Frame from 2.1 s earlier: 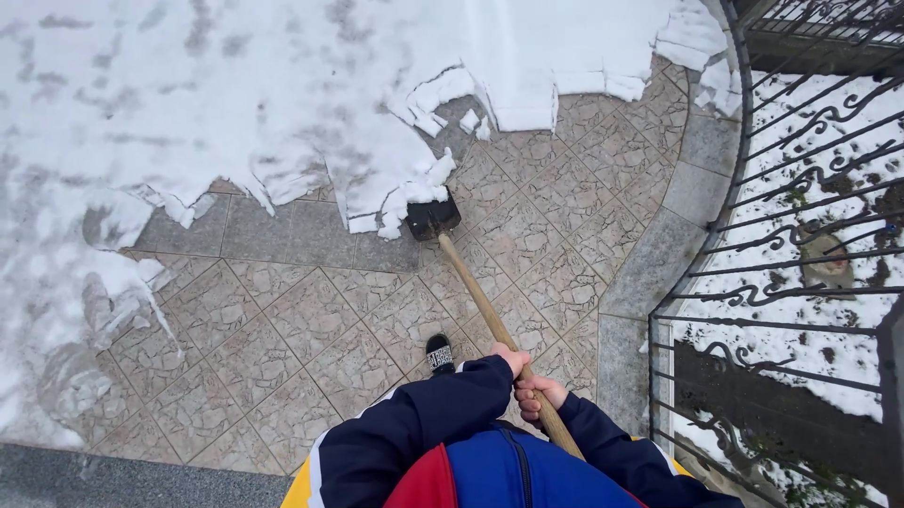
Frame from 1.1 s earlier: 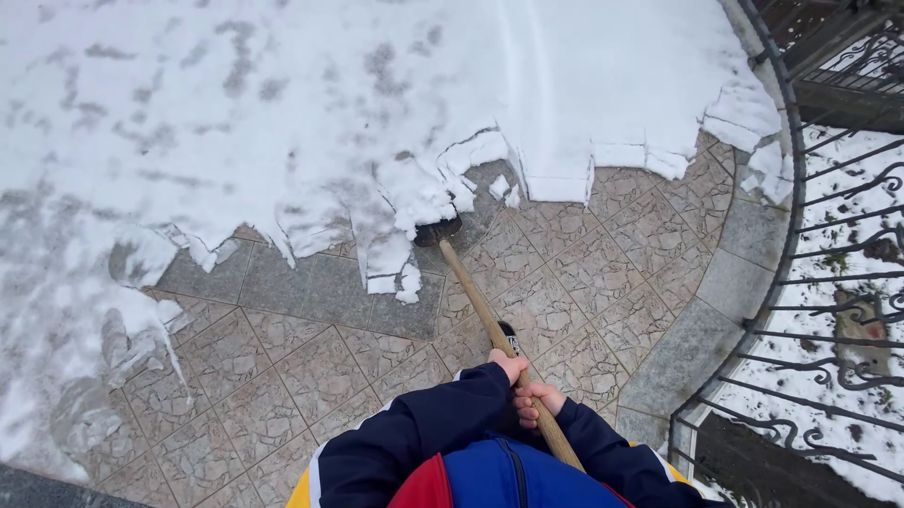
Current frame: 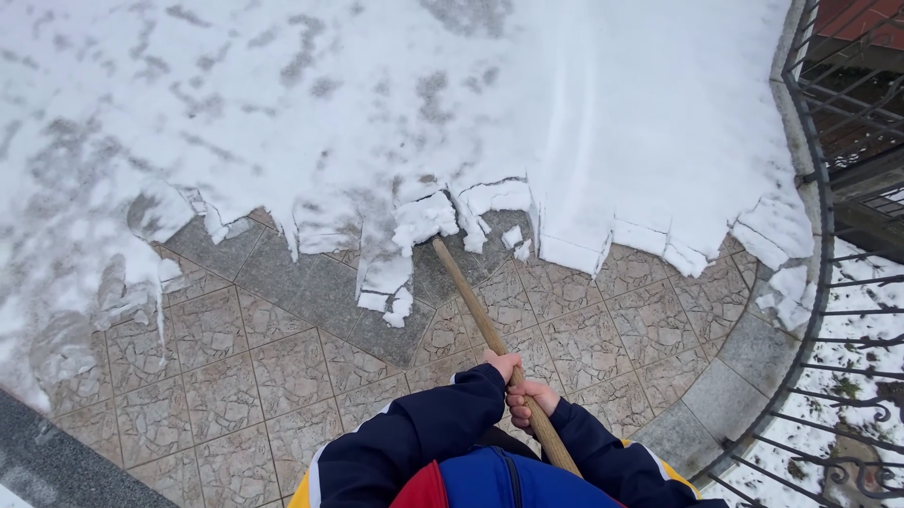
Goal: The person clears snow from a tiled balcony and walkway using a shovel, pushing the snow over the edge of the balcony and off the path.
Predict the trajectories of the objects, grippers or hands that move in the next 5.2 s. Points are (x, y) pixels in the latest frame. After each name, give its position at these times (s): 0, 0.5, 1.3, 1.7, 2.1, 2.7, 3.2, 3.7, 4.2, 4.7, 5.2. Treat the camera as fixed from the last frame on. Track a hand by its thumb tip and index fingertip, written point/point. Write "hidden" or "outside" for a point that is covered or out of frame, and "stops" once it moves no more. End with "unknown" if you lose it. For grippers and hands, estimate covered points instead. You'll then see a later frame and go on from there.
shovel with wooden handle and black blade: (473, 303) (421, 332) (306, 452) (288, 499) outside outside outside outside outside outside outside
left hand: (518, 364)/(504, 361) (483, 391)/(472, 389) (387, 474)/(381, 480) (374, 487)/(376, 494) (367, 501)/outside outside outside outside outside outside outside
right hand: (510, 390)/(520, 394) (477, 416)/(489, 421) (401, 499)/(413, 500) outside/(409, 507) outside outside outside outside outside outside outside

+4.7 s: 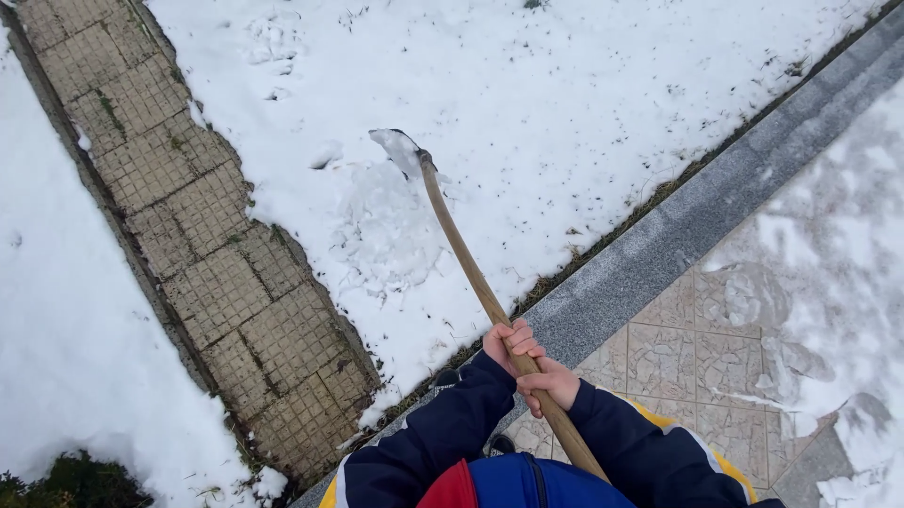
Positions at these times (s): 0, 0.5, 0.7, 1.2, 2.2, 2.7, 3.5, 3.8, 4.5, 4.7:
shovel with wooden handle and black blade: (469, 265) (438, 243) (434, 226) (479, 258) outside outside outside outside outside outside
left hand: (515, 334)/(509, 336) (481, 301)/(478, 306) (481, 289)/(478, 295) (516, 325)/(505, 330) outside outside outside outside outside outside
right hand: (516, 382)/(529, 390) (486, 354)/(497, 350) (480, 339)/(494, 346) (502, 368)/(513, 383) outside outside outside outside outside outside

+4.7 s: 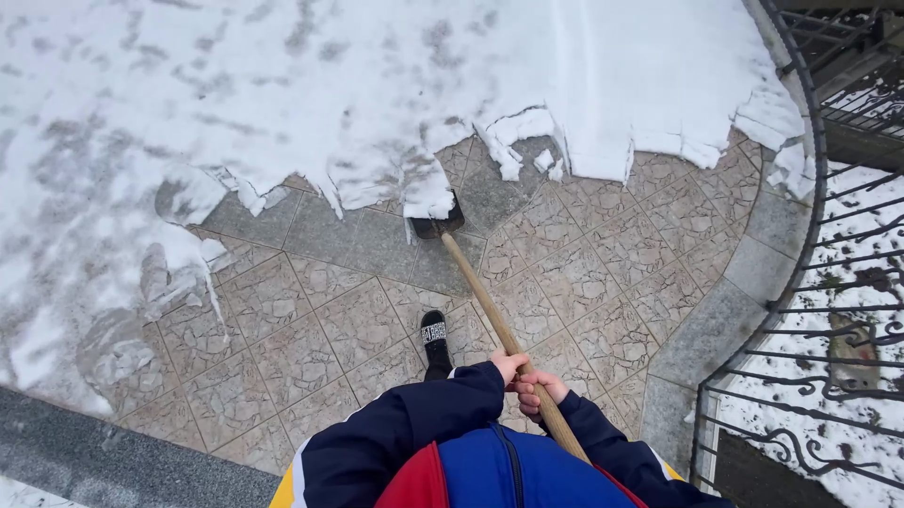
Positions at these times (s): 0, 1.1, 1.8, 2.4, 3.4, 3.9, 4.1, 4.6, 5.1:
shovel with wooden handle and black blade: (482, 294) (448, 201) (438, 178) (436, 197) (377, 397) outside outside outside outside
left hand: (525, 353)/(520, 356) (492, 245)/(484, 255) (474, 208)/(467, 217) (493, 239)/(484, 245) (463, 387)/(466, 398) outside outside outside outside
right hand: (521, 377)/(530, 388) (475, 272)/(472, 266) (460, 239)/(462, 235) (491, 284)/(496, 282) (486, 432)/(488, 426) outside outside outside outside

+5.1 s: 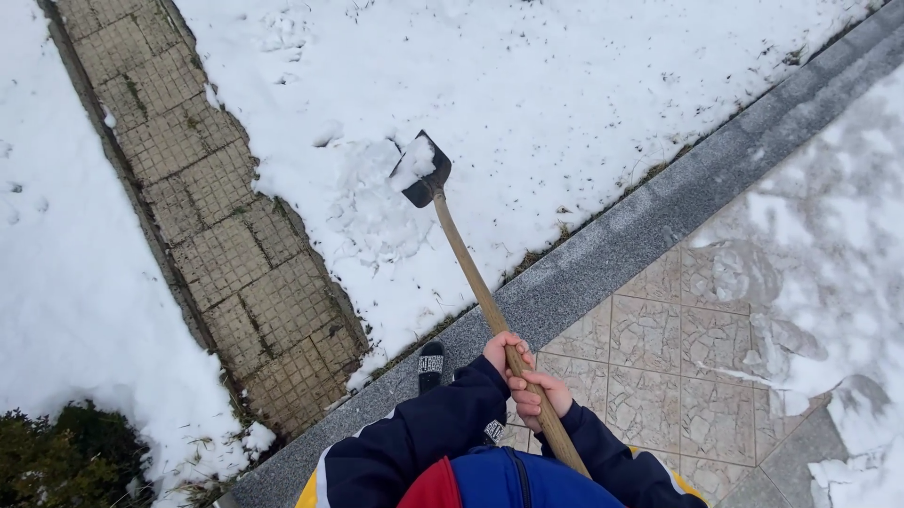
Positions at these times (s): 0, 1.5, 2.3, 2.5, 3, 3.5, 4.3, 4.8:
shovel with wooden handle and black blade: (477, 285) (436, 198) (573, 366) (588, 445) outside outside outside outside
left hand: (519, 341)/(512, 344) (473, 255)/(462, 259) (530, 443)/(525, 450) outside/(522, 505) outside outside outside outside
right hand: (523, 374)/(509, 374) (457, 297)/(462, 296) (500, 448)/(502, 455) outside outside outside outside outside

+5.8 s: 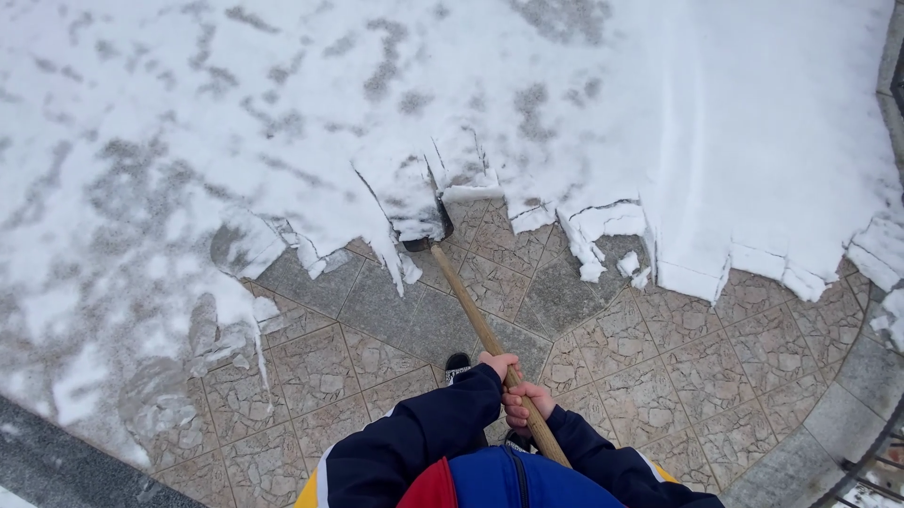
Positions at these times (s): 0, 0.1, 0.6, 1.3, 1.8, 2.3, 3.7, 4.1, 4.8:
shovel with wooden handle and black blade: (470, 308) (470, 305) (472, 305) (492, 374) (464, 449) outside outside outside outside
left hand: (516, 359)/(509, 364) (514, 355)/(501, 359) (522, 362)/(521, 370) (563, 416)/(545, 416) (538, 459)/(542, 466) outside outside outside outside
right hand: (509, 390)/(511, 392) (508, 388)/(517, 398) (519, 393)/(528, 402) (569, 448)/(568, 448) (558, 490)/(558, 492) outside outside outside outside

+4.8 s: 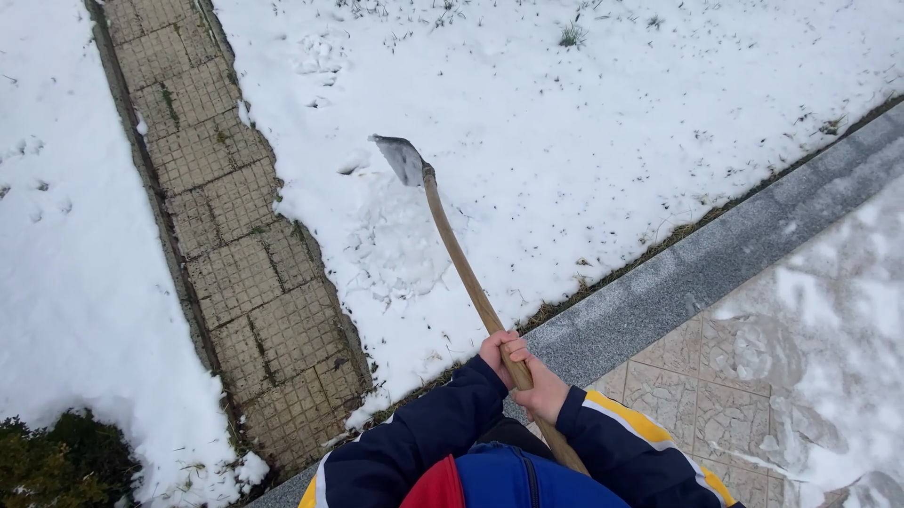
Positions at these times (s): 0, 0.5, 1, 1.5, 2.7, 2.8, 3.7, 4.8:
shovel with wooden handle and black blade: (468, 277) (463, 233) (467, 216) (472, 235) (491, 235) (499, 243) (577, 399) outside
left hand: (517, 336)/(501, 344) (521, 286)/(515, 298) (529, 277)/(519, 285) (535, 290)/(532, 297) (540, 296)/(538, 305) (542, 311)/(539, 315) (543, 498)/(528, 471) outside
right hand: (514, 394)/(517, 365) (525, 341)/(534, 333) (534, 324)/(546, 319) (542, 334)/(550, 328) (541, 342)/(538, 339) (544, 353)/(535, 346) (501, 493)/(502, 489) outside

